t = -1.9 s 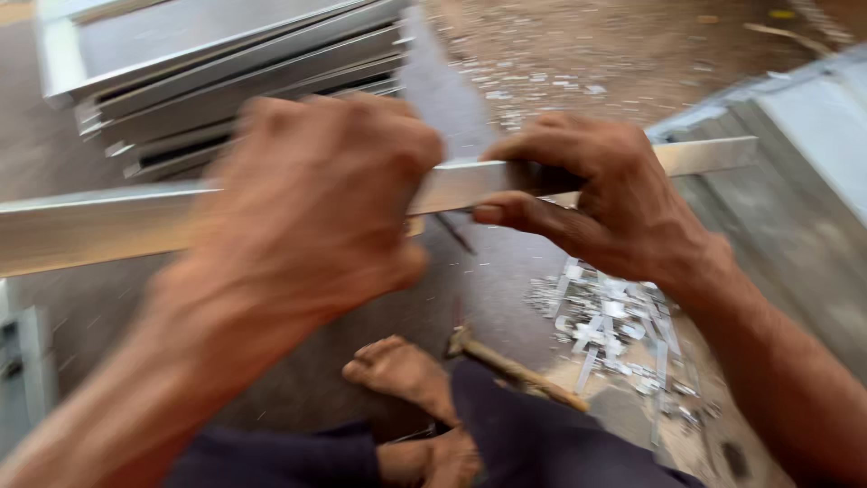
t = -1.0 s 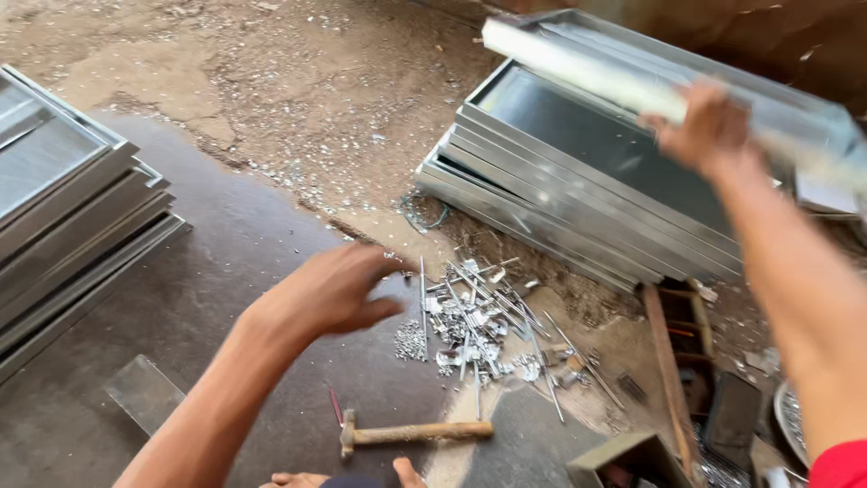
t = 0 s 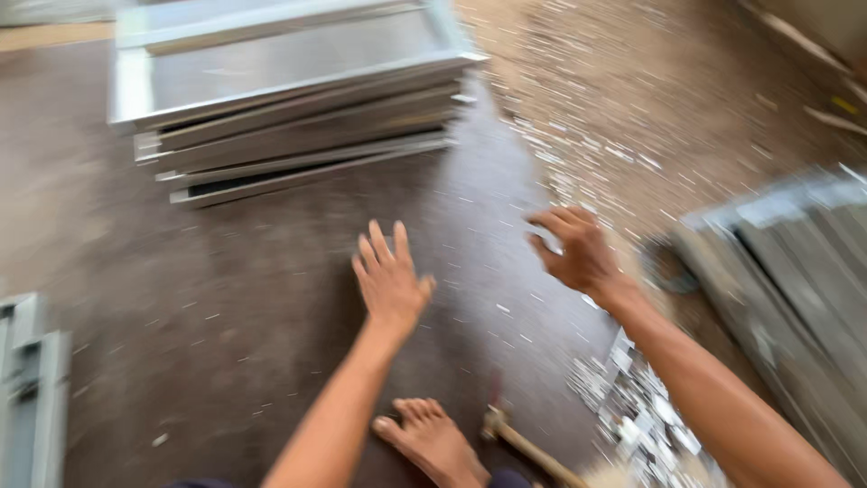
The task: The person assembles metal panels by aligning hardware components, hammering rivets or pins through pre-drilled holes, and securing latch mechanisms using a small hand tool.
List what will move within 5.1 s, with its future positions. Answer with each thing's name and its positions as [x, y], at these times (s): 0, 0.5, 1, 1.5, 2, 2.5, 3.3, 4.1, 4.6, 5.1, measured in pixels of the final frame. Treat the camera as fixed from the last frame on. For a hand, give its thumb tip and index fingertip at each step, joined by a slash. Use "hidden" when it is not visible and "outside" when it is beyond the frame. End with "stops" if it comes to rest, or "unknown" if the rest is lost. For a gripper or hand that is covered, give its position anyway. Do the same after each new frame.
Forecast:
galvanized metal tray panel: [291, 47] [266, 25] [275, 10] [358, 238] [346, 283] [371, 290] stops
rectangular steel block: [373, 287] [393, 300] [383, 370] [355, 386] hidden hidden hidden hidden hidden hidden
wooden-handled hammer: [531, 450] [531, 450] [531, 450] [531, 450] [531, 450] [531, 450] [601, 486] [599, 459] [606, 478] [606, 478]
left hand: [430, 279]/[394, 222] [391, 346]/[378, 284] [362, 405]/[371, 342] [309, 395]/[306, 360] [312, 401]/[305, 401] [391, 415]/[390, 419] [547, 372]/[551, 355] [561, 382]/[563, 368] [583, 392]/[583, 402] [590, 402]/[581, 389]
right hand: [530, 239]/[528, 219] [300, 96]/[303, 75] [311, 51]/[356, 57] [409, 269]/[418, 265] [485, 336]/[488, 340] [603, 365]/[618, 348] outside/[622, 487] [624, 469]/[626, 470] [627, 402]/[626, 390] [670, 365]/[675, 367]

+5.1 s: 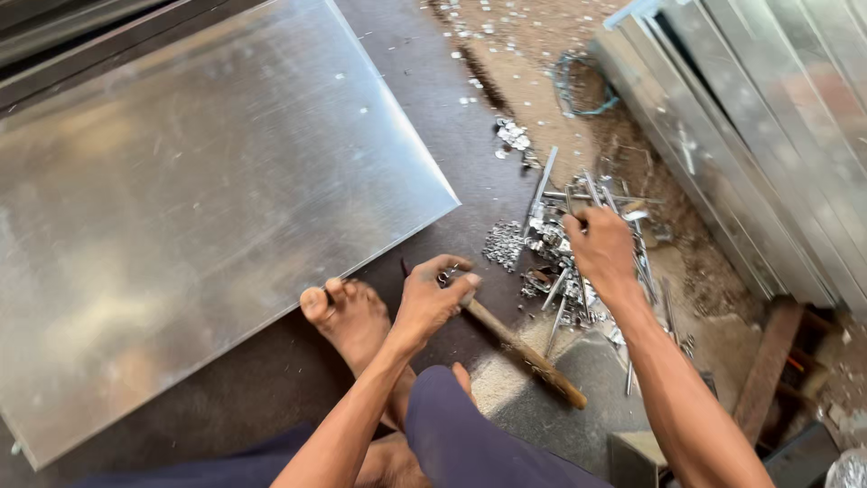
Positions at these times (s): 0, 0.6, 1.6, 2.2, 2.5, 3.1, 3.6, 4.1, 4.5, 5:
steel latch bolt with hasp: [572, 210] [326, 281] [308, 224] [293, 219] [301, 279] [260, 357] [272, 361] [265, 243] [247, 258] [249, 288]
small steel guide bracket: hidden [347, 253] [225, 278] [209, 280] [312, 320] [287, 381] [291, 381] [269, 227] [263, 241] [256, 306]
small steel guide bracket: hidden hidden [135, 281] [135, 281] [135, 281] [193, 270] [217, 286] [248, 264] [235, 276] [239, 266]
small steel latch staple: hidden hidden hidden [167, 321] [167, 321] [167, 321] [167, 321] [233, 311] [271, 302] [303, 279]
left hand: [479, 279]/[474, 265] [323, 233]/[359, 264] [238, 281]/[214, 268] [200, 277]/[212, 276] [137, 285]/[125, 259] [185, 284]/[183, 279] [206, 297]/[206, 294] [230, 310]/[207, 305] [257, 315]/[239, 313] [240, 325]/[227, 300]
right hand: [567, 219]/[573, 219] [360, 283]/[346, 234] [317, 259]/[314, 263] [314, 256]/[307, 252] [333, 269]/[320, 280] [304, 331]/[304, 346] [314, 329]/[313, 343] [302, 261]/[285, 261] [289, 278]/[272, 275] [289, 274]/[283, 266]

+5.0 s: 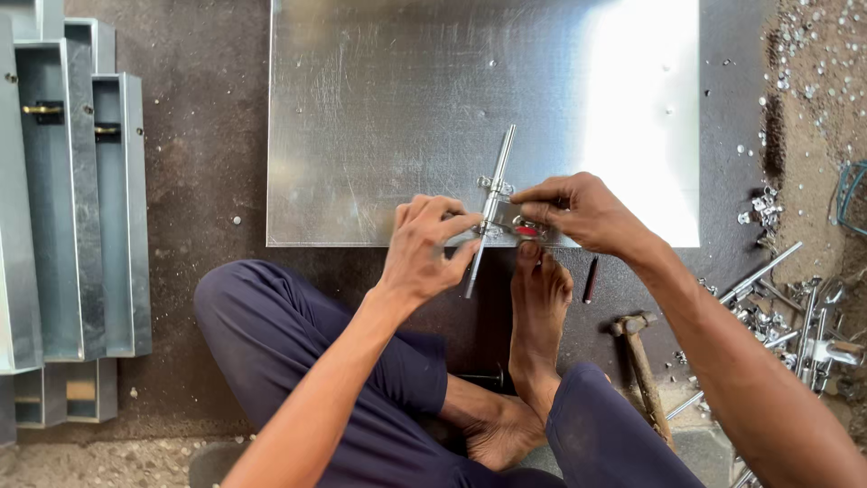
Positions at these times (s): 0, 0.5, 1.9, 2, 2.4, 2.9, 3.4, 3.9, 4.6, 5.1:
small steel guide bracket: [496, 186] [484, 181] [482, 142] [484, 143] [480, 144] stops
red marking pen: [591, 279] [591, 279] [591, 279] [592, 278] [498, 229] [480, 229] [455, 225] [485, 136] [465, 137] [479, 134]
left hand: [475, 241]/[481, 214] [474, 236]/[475, 219] [489, 229]/[482, 122] stops
right hand: [526, 217]/[515, 203] [532, 221]/[499, 195] [602, 289]/[613, 273] [594, 296]/[596, 275] [513, 242]/[514, 225] [502, 240]/[498, 223] [475, 241]/[472, 225] [508, 143]/[505, 139] [491, 143]/[488, 136] [506, 141]/[505, 134]

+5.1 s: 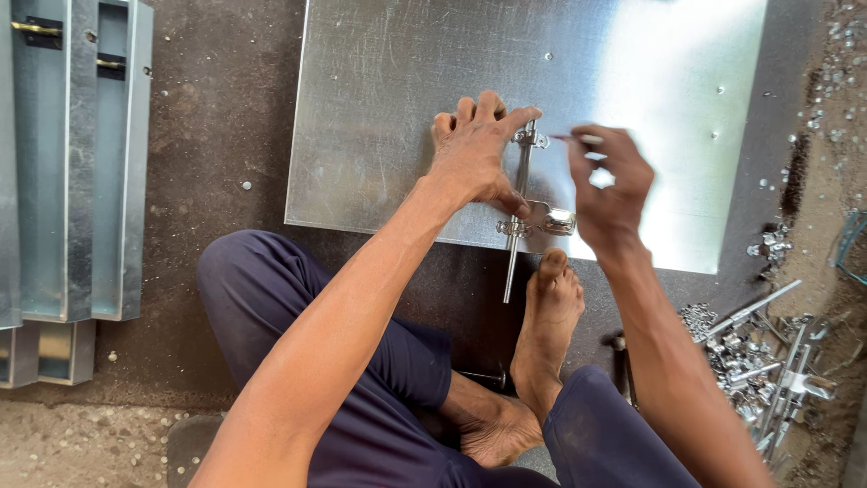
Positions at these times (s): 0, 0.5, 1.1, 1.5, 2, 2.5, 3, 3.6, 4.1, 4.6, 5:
galvanized metal tray panel: [526, 106] [526, 106] [526, 106] [526, 106] [526, 106] [526, 106] [526, 106] [565, 114] [551, 115] [563, 142] [563, 142]
wooden-handled hammer: [625, 380] [625, 380] [625, 380] [625, 380] [625, 380] [625, 380] [625, 380] [625, 380] [625, 380] [625, 380] [659, 428]
steel latch bolt with hasp: [520, 207] [520, 206] [520, 207] [522, 208] [522, 208] [531, 215] [483, 270] [531, 399] [531, 399] [531, 399] hidden
small steel guide bracket: [515, 228] [518, 228] hidden hidden hidden hidden hidden [532, 290] hidden hidden hidden
small steel guide bracket: [530, 138] [535, 135] [533, 137] [533, 137] [533, 137] [553, 144] [442, 254] [469, 325] [469, 325] [469, 325] hidden
small steel latch staple: [558, 221] [558, 221] [558, 221] [561, 223] [562, 222] [573, 227] [640, 286] [651, 279] hidden hidden hidden
red marking pen: [573, 138] [590, 233] [609, 246] [594, 243] [596, 227] [630, 298] [672, 291] [672, 291] hidden hidden hidden
flat-headed steel punch: [484, 377] [484, 377] [484, 377] [484, 377] [484, 377] [484, 377] [484, 377] [484, 377] [485, 351] [486, 319] [487, 286]
left hand: [525, 227]/[538, 117] [531, 224]/[542, 112] [543, 239]/[545, 213] [553, 242]/[556, 216] [550, 238]/[555, 217] [537, 189]/[547, 134] [476, 292]/[506, 272] [418, 190]/[430, 203] [425, 244]/[428, 241] [469, 361]/[468, 339] [484, 304]/[496, 288]
right hand: [574, 142]/[572, 134] [602, 231]/[585, 234] [599, 246]/[609, 234] [581, 247]/[587, 231] [580, 227]/[585, 216] [605, 299]/[621, 282] [643, 296]/[648, 288] [786, 246]/[769, 271] [690, 265]/[679, 266] [642, 352]/[658, 340] [648, 454]/[661, 435]

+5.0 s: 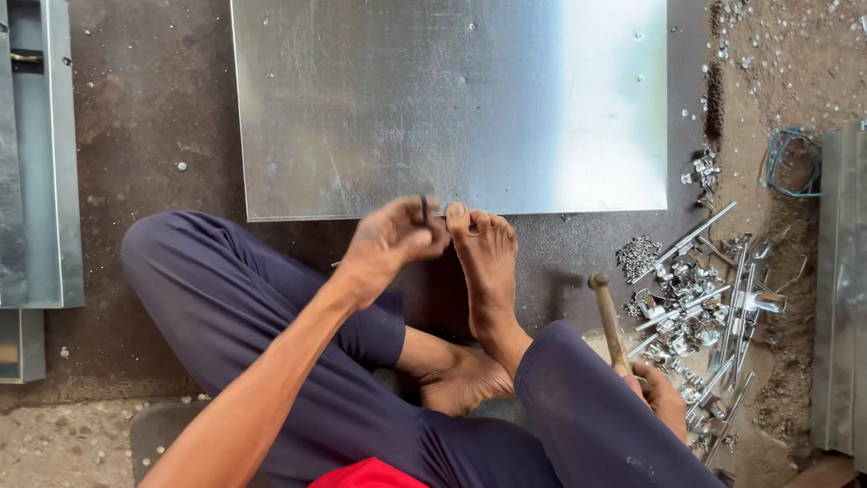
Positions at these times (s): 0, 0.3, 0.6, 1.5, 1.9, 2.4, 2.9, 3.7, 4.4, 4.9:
wooden-handled hammer: [614, 336] [571, 273] [609, 251] [548, 240] [607, 249] [645, 289] [616, 226] [601, 207] [692, 245] [656, 268]
flat-headed steel punch: [425, 211] [471, 167] [473, 166] [474, 173] [494, 166] [494, 163] [540, 140] [536, 142] [534, 149] [542, 162]
left hand: [428, 233]/[437, 217] [474, 175]/[471, 165] [472, 175]/[470, 165] [471, 178]/[475, 168] [490, 179]/[487, 170] [494, 174]/[493, 164] [537, 156]/[531, 146] [529, 151]/[527, 143] [528, 163]/[528, 152] [526, 169]/[533, 160]
right hand: [620, 378]/[631, 361] [595, 335]/[599, 305] [625, 315]/[614, 285] [585, 293]/[577, 283] [622, 310]/[613, 284] [643, 322]/[619, 301] [623, 287]/[609, 284] [621, 275]/[615, 297] [683, 305]/[663, 293] [654, 316]/[631, 309]

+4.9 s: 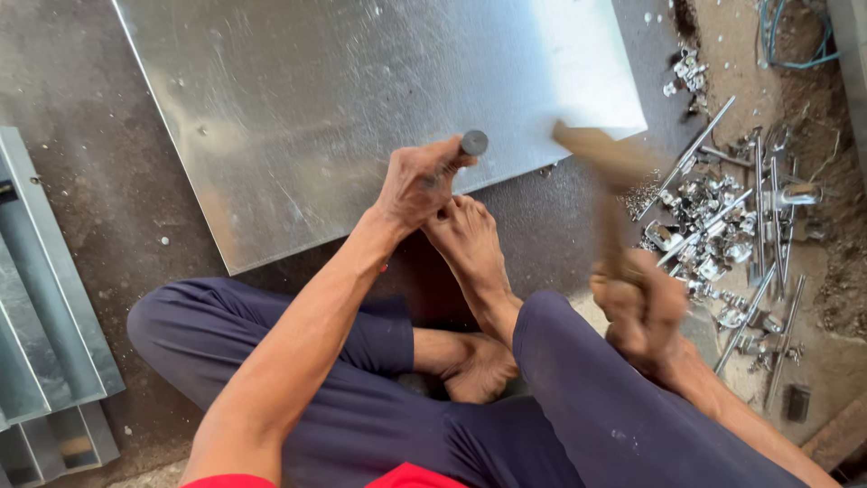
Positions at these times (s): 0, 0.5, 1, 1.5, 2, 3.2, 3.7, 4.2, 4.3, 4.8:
galvanized metal tray panel: [379, 81] [362, 73] [363, 103] [363, 103] [363, 103] [363, 103] [363, 103] [363, 56] [356, 66] [340, 66]
wooden-handled hammer: [612, 230] [645, 31] [454, 174] [461, 149] [501, 101] [542, 80] [578, 298] [573, 283] stops
flat-headed steel punch: [471, 149] [154, 182] [271, 114] [360, 103] [365, 106] [396, 94] [370, 252] [417, 282] stops
left hand: [462, 159]/[465, 149] [162, 183]/[158, 181] [282, 118]/[285, 102] [361, 114]/[360, 104] [369, 119]/[365, 107] [398, 106]/[396, 98] [375, 264]/[373, 245] [359, 270]/[326, 226] [373, 270]/[326, 214] [373, 283]/[368, 255]
right hand: [622, 284]/[605, 277] [589, 121]/[633, 113] [480, 231]/[491, 202] [485, 215]/[491, 187] [502, 204]/[507, 182] [535, 190]/[541, 179] [613, 344]/[613, 305] [551, 198]/[546, 170] [582, 200]/[579, 179] [656, 160]/[663, 157]

